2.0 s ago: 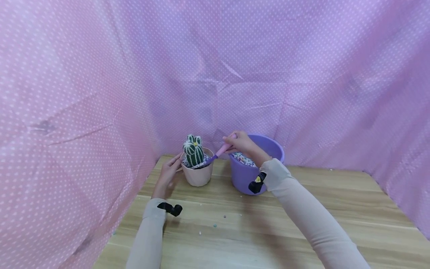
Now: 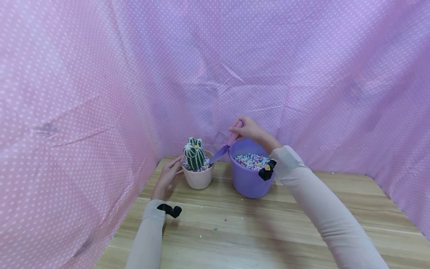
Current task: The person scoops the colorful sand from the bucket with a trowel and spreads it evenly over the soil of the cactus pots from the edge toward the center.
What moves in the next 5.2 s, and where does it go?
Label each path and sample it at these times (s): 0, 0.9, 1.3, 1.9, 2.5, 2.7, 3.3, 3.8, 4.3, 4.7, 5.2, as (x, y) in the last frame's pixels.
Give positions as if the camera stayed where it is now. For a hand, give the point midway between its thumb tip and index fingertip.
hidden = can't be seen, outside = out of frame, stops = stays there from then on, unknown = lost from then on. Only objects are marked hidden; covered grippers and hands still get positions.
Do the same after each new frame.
purple trowel with pink handle: (226, 148) (280, 143) (277, 152) (272, 156) (273, 157) (273, 157) (272, 159) (270, 158) (268, 158) (268, 155) (268, 153)
left hand: (180, 158) (220, 144) (233, 152) stops
right hand: (230, 130) (284, 129) (277, 136) (274, 145) (276, 147) (275, 146) (276, 151) (278, 151) (277, 150) (278, 150) (281, 149)

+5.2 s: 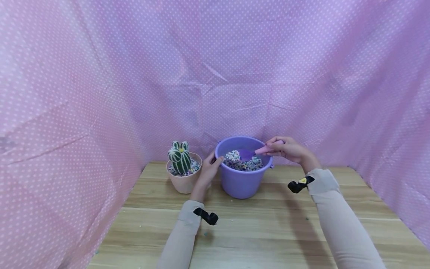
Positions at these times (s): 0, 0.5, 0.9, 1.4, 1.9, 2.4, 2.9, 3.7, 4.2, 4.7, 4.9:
purple trowel with pink handle: (254, 152) (257, 151) (259, 149) (256, 142) (237, 144) (222, 149) (217, 150) stops
left hand: (218, 152) (218, 153) (217, 153) (192, 168) (157, 166) (167, 167) stops
right hand: (266, 148) (270, 146) (274, 144) (270, 136) (251, 136) (233, 141) (225, 141) stops

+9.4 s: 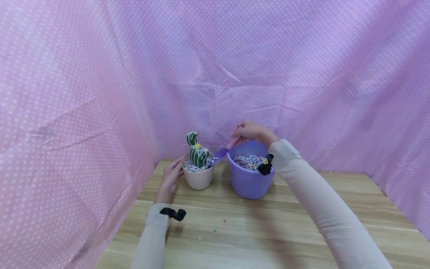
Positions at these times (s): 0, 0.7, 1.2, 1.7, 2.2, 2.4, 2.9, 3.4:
purple trowel with pink handle: (227, 149) (227, 146) (226, 143) (229, 143) (229, 142) (231, 141) (253, 134) hidden
right hand: (230, 137) (230, 135) (231, 134) (233, 131) (233, 130) (237, 128) (265, 122) unknown

